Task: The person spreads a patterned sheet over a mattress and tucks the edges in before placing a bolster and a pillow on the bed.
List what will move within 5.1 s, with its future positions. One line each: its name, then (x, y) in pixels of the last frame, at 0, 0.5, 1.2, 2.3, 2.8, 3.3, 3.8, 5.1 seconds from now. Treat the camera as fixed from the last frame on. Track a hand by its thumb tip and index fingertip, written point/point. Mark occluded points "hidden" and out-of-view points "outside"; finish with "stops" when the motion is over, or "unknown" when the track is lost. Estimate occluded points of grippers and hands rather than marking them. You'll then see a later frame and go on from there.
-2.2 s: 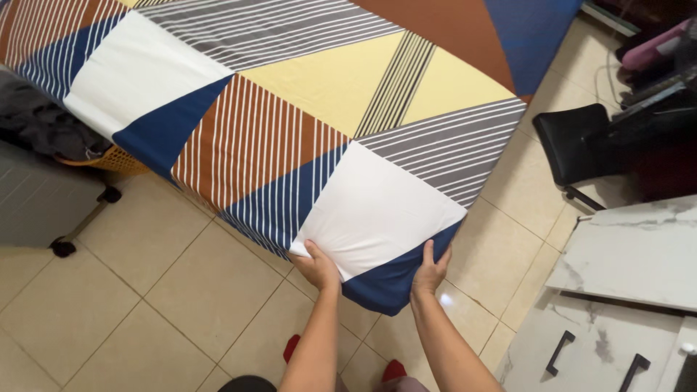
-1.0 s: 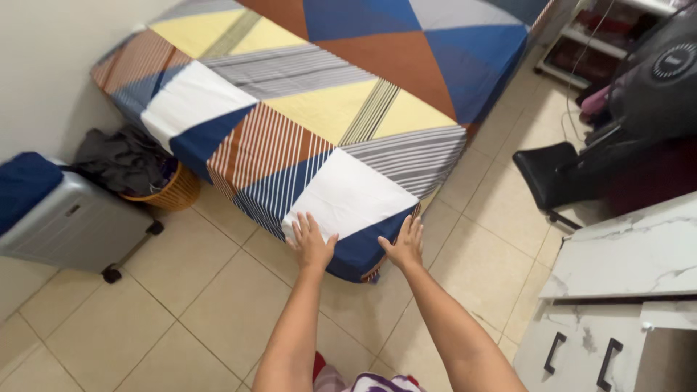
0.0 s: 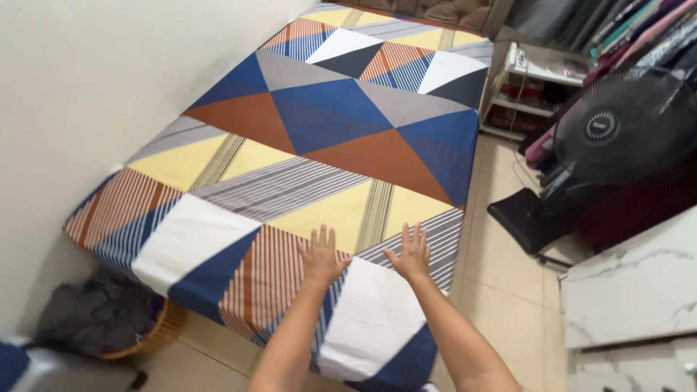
geometric patterned bed sheet: (321, 142) (321, 142) (302, 162) (318, 167) (338, 145) stops
left hand: (350, 260)/(329, 227) (320, 255)/(313, 219) (223, 340)/(222, 290) (238, 314)/(251, 274) (240, 348)/(250, 301) (306, 330)/(318, 281) (427, 288)/(434, 245) (523, 156)/(506, 140)
right hand: (383, 250)/(407, 221) (354, 258)/(382, 234) (266, 336)/(301, 307) (271, 326)/(297, 291) (301, 373)/(321, 331) (362, 351)/(382, 316) (476, 299)/(501, 268) (557, 157)/(564, 129)

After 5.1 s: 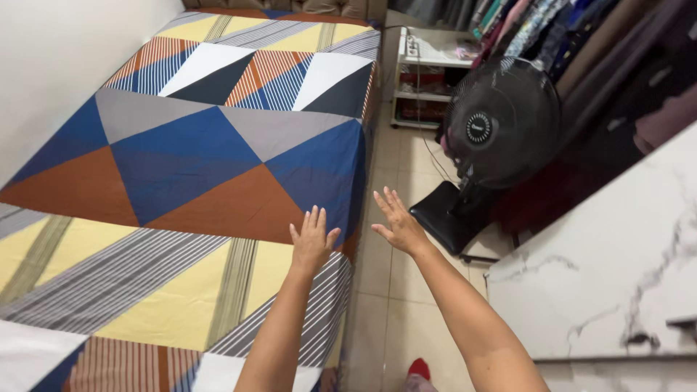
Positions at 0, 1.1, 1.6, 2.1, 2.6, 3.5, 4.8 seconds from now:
geometric patterned bed sheet: (196, 180) (196, 180) (217, 146) (243, 157) (261, 190) (289, 205) (252, 110)
left hand: (338, 229)/(321, 208) (327, 191)/(316, 196) (334, 207)/(334, 208) (346, 208)/(346, 209) (356, 236)/(359, 237) (341, 244)/(339, 242) (353, 124)/(328, 118)
right hand: (372, 227)/(375, 191) (339, 163)/(318, 149) (344, 166)/(342, 168) (351, 163)/(352, 161) (360, 165)/(354, 167) (345, 171)/(342, 185) (347, 108)/(341, 89)

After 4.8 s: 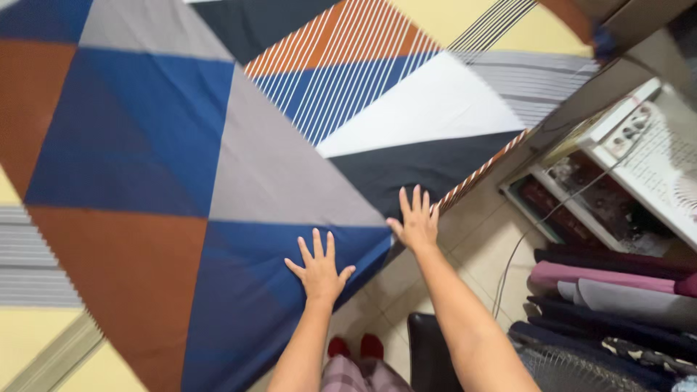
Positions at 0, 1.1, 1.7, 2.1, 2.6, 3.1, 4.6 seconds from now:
geometric patterned bed sheet: (229, 152) (260, 93) (263, 103) (301, 87) (338, 93) (400, 99) (445, 22)
left hand: (353, 269)/(329, 232) (404, 230)/(394, 185) (424, 208)/(411, 160) (456, 148)/(434, 117) (505, 143)/(474, 118) (540, 133)/(532, 128) (639, 69)/(631, 64)
right hand: (388, 216)/(405, 183) (410, 195)/(439, 156) (443, 174)/(448, 138) (465, 128)/(465, 100) (496, 116)/(505, 78) (563, 83)/(580, 62) (596, 85)/(573, 90)

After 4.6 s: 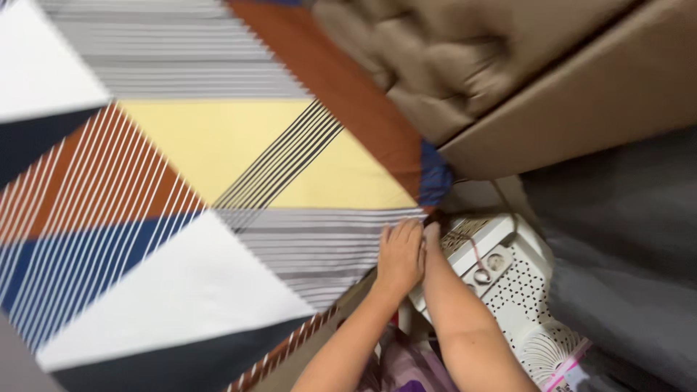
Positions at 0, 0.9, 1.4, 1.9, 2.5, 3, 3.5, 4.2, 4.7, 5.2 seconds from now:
geometric patterned bed sheet: (185, 185) (229, 150) (240, 126) (252, 108) (245, 111) (240, 111) (244, 104) (259, 114) (185, 134) (163, 207)
left hand: (421, 245)/(419, 233) (453, 230)/(464, 205) (458, 214)/(449, 199) (473, 192)/(475, 160) (471, 212)/(462, 191) (478, 208)/(466, 191) (475, 197)/(470, 189) (483, 208)/(500, 184) (399, 258)/(411, 227) (370, 273)/(375, 247)
right hand: (431, 210)/(416, 207) (438, 206)/(421, 203) (447, 205)/(430, 201) (455, 194)/(438, 190) (462, 196)/(445, 193) (463, 187)/(446, 185) (461, 190)/(446, 189) (436, 210)/(418, 208) (445, 202)/(424, 204) (421, 208)/(447, 211)

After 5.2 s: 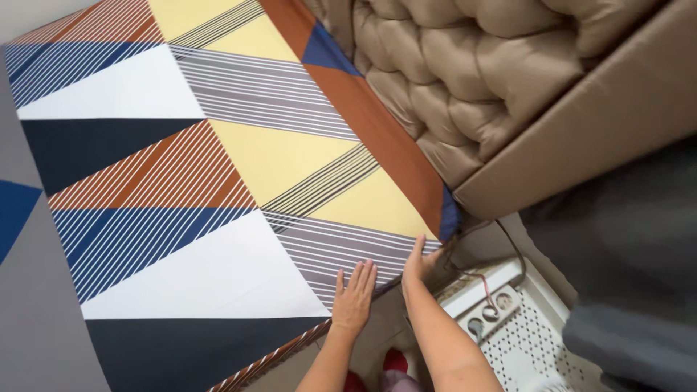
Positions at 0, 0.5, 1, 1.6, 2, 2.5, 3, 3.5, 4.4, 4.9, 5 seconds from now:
geometric patterned bed sheet: (185, 201) (194, 225) (150, 264) (84, 261) (20, 259) (19, 242) outside outside outside outside outside
left hand: (365, 291)/(373, 265) (372, 291)/(379, 270) (312, 321)/(278, 283) (264, 313)/(246, 290) (223, 299)/(217, 288) (169, 335)/(153, 305) (105, 301)/(96, 287) outside/(16, 355) outside outside outside
right hand: (420, 234)/(445, 242) (425, 227)/(454, 244) (324, 277)/(331, 238) (307, 281)/(298, 251) (249, 267)/(251, 249) (220, 275)/(207, 249) (150, 258)/(149, 236) (68, 327)/(77, 281) outside/(12, 288) outside outside

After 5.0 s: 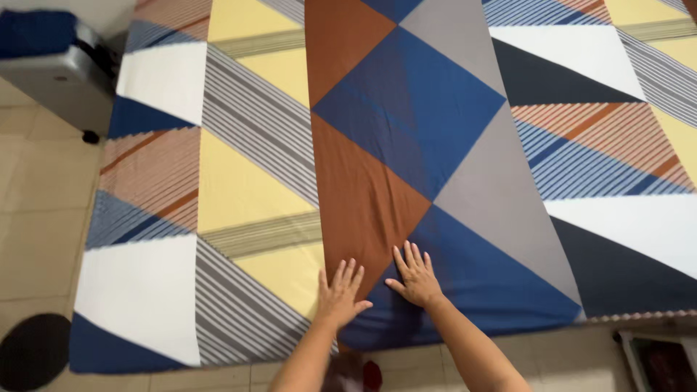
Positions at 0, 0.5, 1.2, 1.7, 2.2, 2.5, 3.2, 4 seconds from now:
geometric patterned bed sheet: (387, 163) (364, 176) (282, 195) (259, 208) (223, 222) (198, 229) (155, 232) (240, 157)
left hand: (371, 305)/(361, 267) (284, 303)/(270, 271) (152, 349)/(130, 310) (144, 325)/(109, 287) (132, 322)/(105, 273) (92, 350)/(115, 288) (84, 345)/(107, 295) (122, 215)/(136, 189)
right hand: (386, 282)/(397, 247) (363, 266)/(380, 240) (196, 336)/(205, 297) (175, 305)/(198, 275) (129, 317)/(165, 302) (110, 325)/(137, 318) (108, 318)/(132, 316) (176, 238)/(201, 232)

